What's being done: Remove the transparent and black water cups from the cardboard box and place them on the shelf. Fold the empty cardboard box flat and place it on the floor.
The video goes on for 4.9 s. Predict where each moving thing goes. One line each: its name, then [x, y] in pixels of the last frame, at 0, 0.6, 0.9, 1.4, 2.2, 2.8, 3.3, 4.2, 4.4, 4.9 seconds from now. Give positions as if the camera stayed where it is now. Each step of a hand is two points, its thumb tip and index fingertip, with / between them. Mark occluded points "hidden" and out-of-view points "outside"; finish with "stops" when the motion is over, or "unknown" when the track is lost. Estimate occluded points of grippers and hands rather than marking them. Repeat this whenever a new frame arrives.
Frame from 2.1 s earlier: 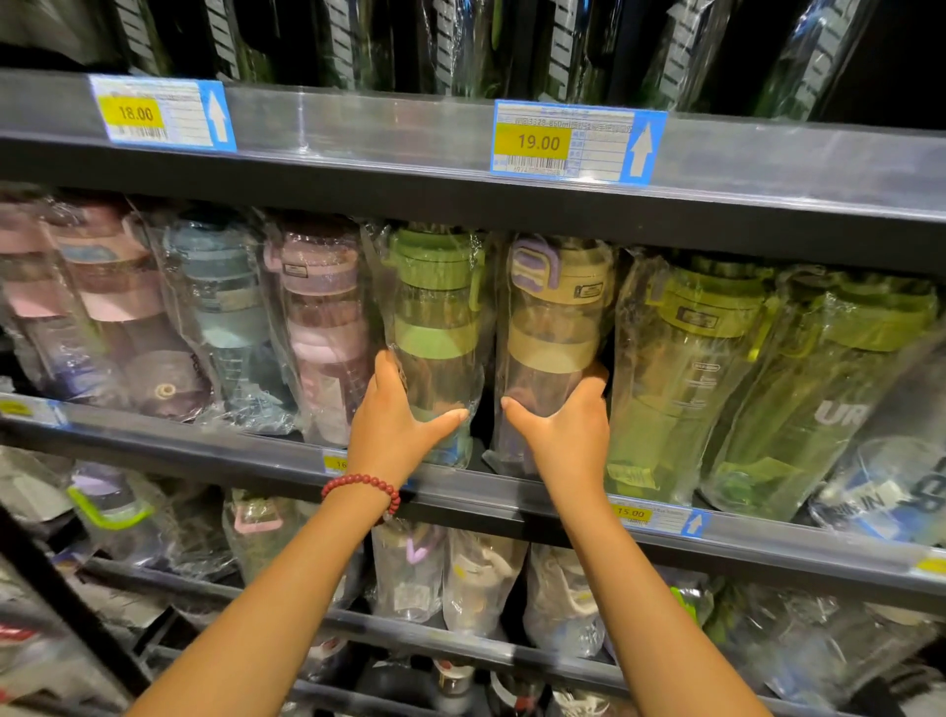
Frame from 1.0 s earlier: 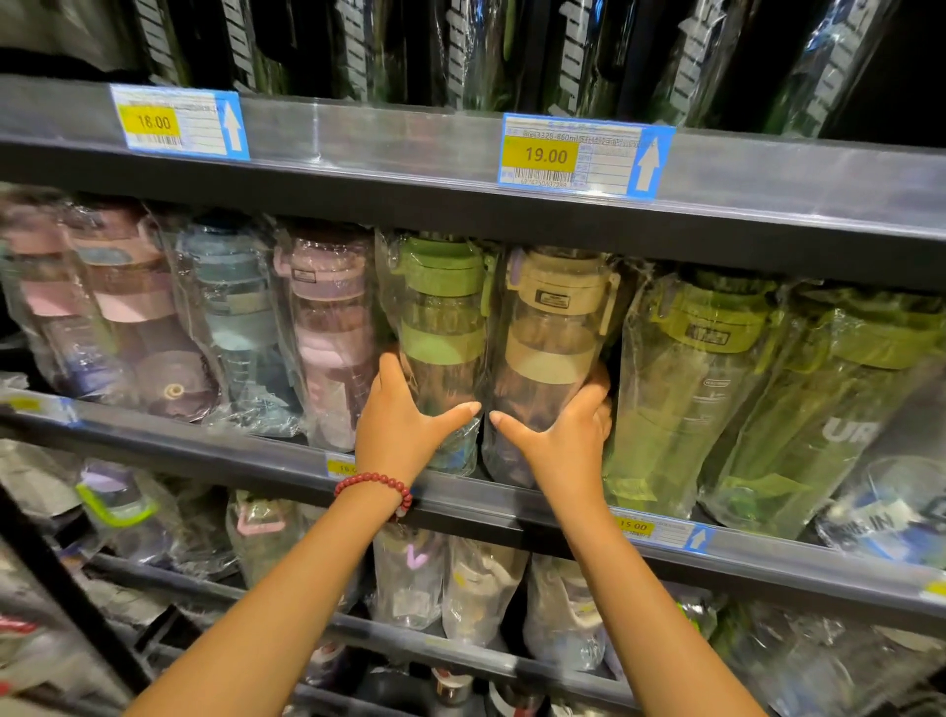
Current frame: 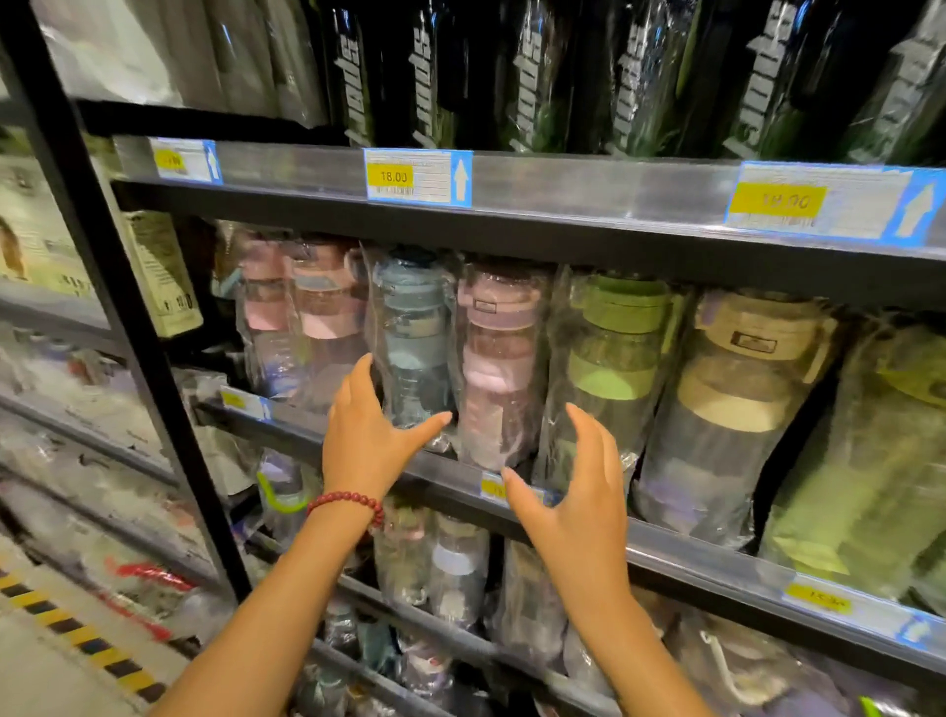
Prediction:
left hand: [448, 413]/[367, 350] [437, 392]/[383, 352] [438, 394]/[394, 372] [433, 395]/[389, 375] [437, 390]/[407, 363] [404, 406]/[348, 344] outside outside outside outside
right hand: [504, 469]/[563, 401] [458, 406]/[534, 375] [468, 393]/[506, 395] [473, 395]/[515, 403] [465, 392]/[513, 395] [445, 441]/[517, 368] outside/[229, 663] outside outside outside

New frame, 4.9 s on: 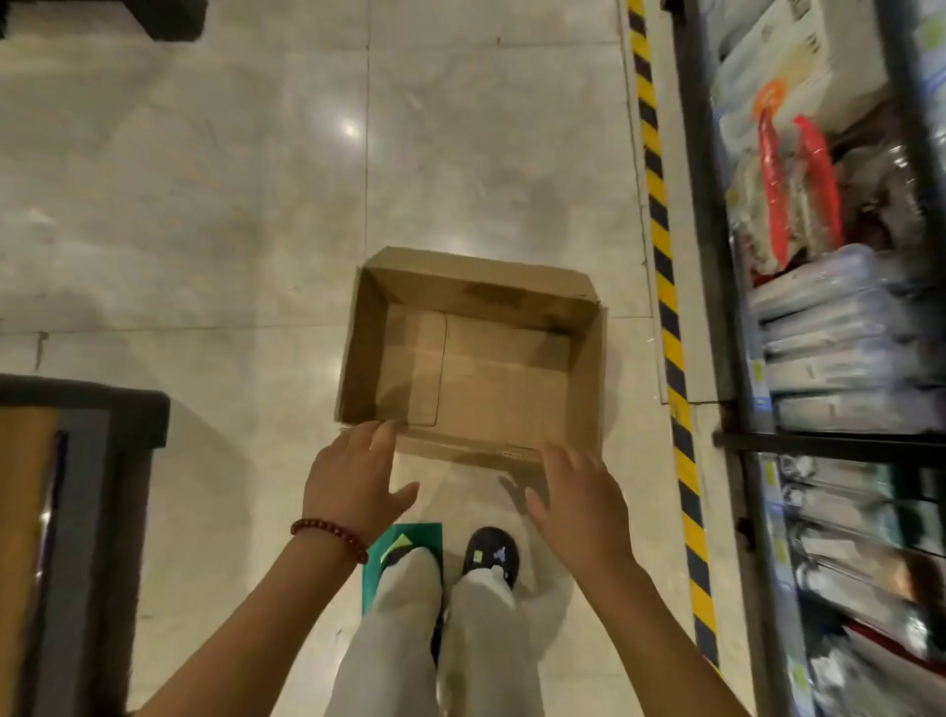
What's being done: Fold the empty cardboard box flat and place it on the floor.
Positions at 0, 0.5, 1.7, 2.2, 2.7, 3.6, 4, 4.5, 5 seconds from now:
yellow printed cardboard box: [473, 362] [476, 364] [491, 287] [487, 305] [480, 329] [475, 352] [481, 340] [469, 322] [458, 338]
left hand: [426, 473]/[400, 416] [424, 438]/[425, 422] [462, 352]/[444, 333] [460, 393]/[440, 359] [468, 446]/[454, 390] [450, 479]/[458, 467] [435, 424]/[447, 418] [424, 406]/[420, 385] [472, 386]/[479, 317]
right hand: [528, 478]/[536, 444] [497, 460]/[497, 448] [570, 353]/[603, 353] [585, 395]/[591, 403] [590, 412]/[599, 420] [554, 345]/[561, 299] [577, 337]/[565, 308] [499, 327]/[509, 313] [531, 363]/[546, 332]

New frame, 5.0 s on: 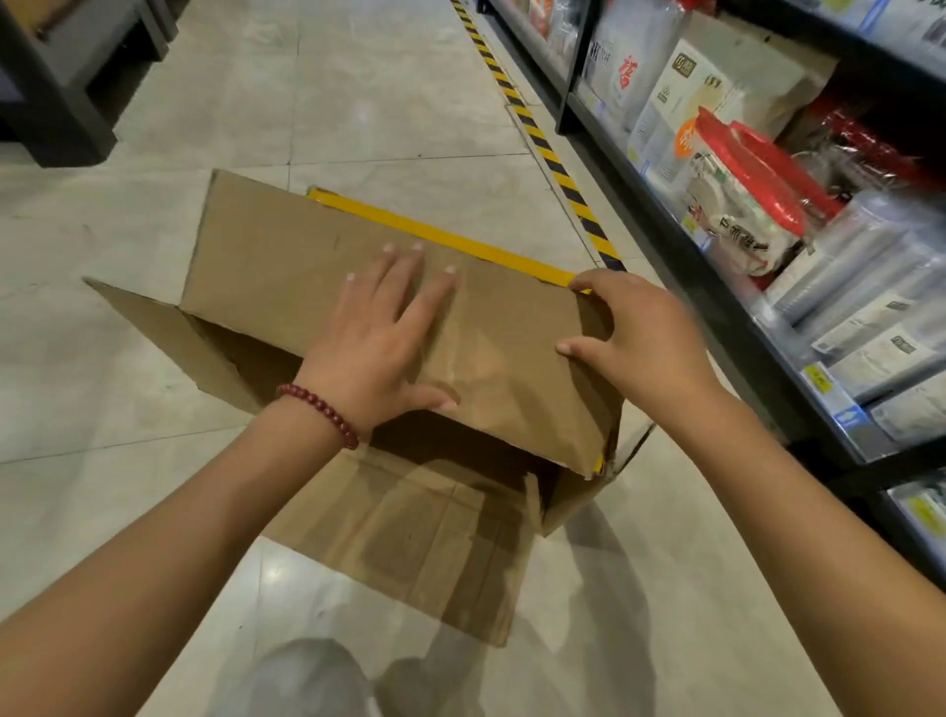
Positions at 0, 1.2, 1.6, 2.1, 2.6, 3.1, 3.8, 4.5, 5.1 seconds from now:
yellow printed cardboard box: [414, 370] [397, 351] [396, 321] [400, 331] [397, 321] [371, 306] [317, 321] stops
left hand: [451, 409]/[447, 271] [510, 427]/[494, 364] [464, 324]/[443, 314] [503, 440]/[496, 334] [374, 420]/[420, 340] [329, 386]/[355, 307] [367, 431]/[358, 316] [319, 308]/[311, 276] [353, 348]/[326, 320]
right hand: [549, 339]/[562, 281] [523, 456]/[560, 357] [465, 421]/[493, 364] [559, 325]/[589, 300] [482, 336]/[541, 306] [388, 361]/[432, 348] [394, 413]/[396, 431] [289, 414]/[281, 360] [413, 356]/[416, 344]

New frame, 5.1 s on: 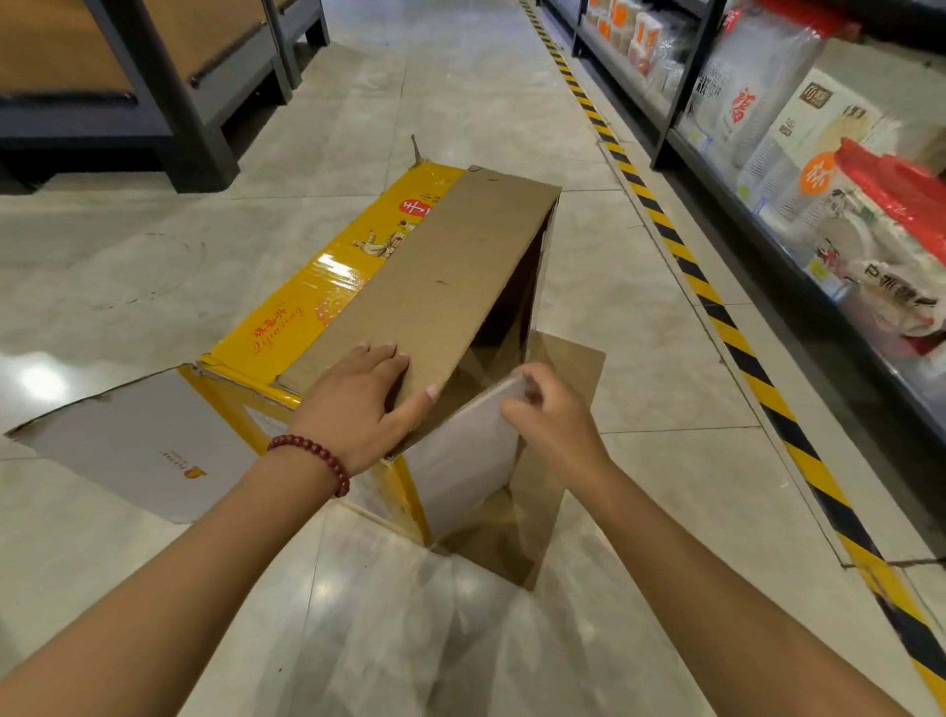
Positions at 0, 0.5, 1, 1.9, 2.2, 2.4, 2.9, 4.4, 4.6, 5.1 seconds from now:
yellow printed cardboard box: [399, 347] [412, 355] [415, 356] [442, 352] [425, 338] [432, 333] [471, 348] [530, 420] stops
left hand: [435, 384]/[408, 350] [461, 383]/[423, 344] [417, 358]/[405, 318] [407, 291]/[395, 223] [592, 349]/[569, 319] [612, 375]/[560, 332] [475, 398]/[468, 349] [413, 510]/[348, 490] [404, 498]/[348, 498] [393, 491]/[345, 488]
right hand: [497, 398]/[500, 385] [533, 346]/[543, 347] [557, 312]/[567, 282] [553, 254]/[570, 232] [610, 221]/[584, 259] [603, 335]/[615, 309] [543, 409]/[552, 368] [701, 533]/[719, 520] [698, 531]/[719, 519] [705, 546]/[725, 528]

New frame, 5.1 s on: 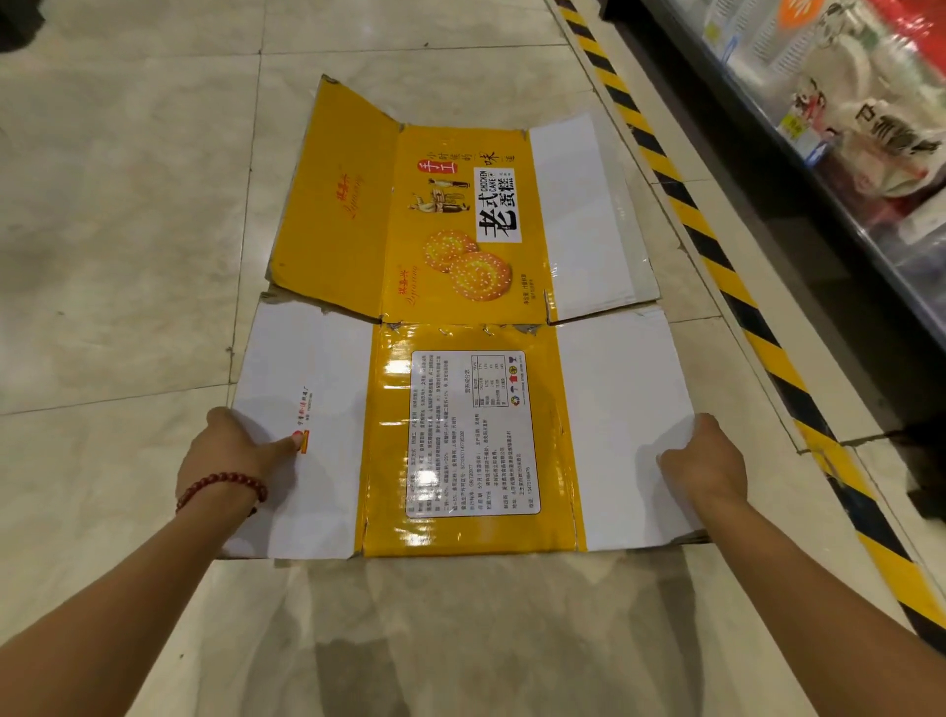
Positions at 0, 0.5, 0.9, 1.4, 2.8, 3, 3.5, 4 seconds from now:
yellow printed cardboard box: [463, 333] [468, 364] [472, 352] hidden hidden hidden hidden hidden
left hand: [300, 435]/[236, 438] [481, 515]/[469, 449] [535, 520]/[527, 459] unknown
right hand: [666, 454]/[687, 431] [621, 568]/[635, 515] [709, 622]/[717, 548] unknown

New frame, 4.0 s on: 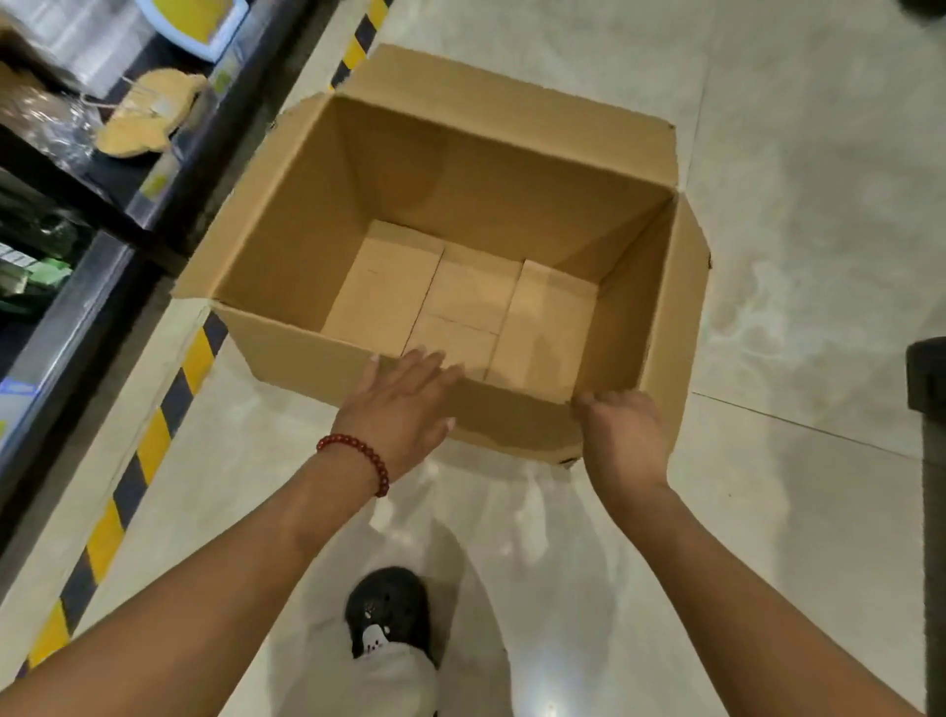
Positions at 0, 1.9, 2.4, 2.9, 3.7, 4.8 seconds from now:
brown cardboard box with orange print: [458, 273] [409, 267] [415, 273] [418, 286] [404, 237] [414, 320]
right hand: [595, 421]/[581, 406] [642, 462]/[653, 464] [701, 429]/[773, 429] [753, 398]/[747, 406] [655, 438]/[647, 412] [565, 482]/[569, 442]

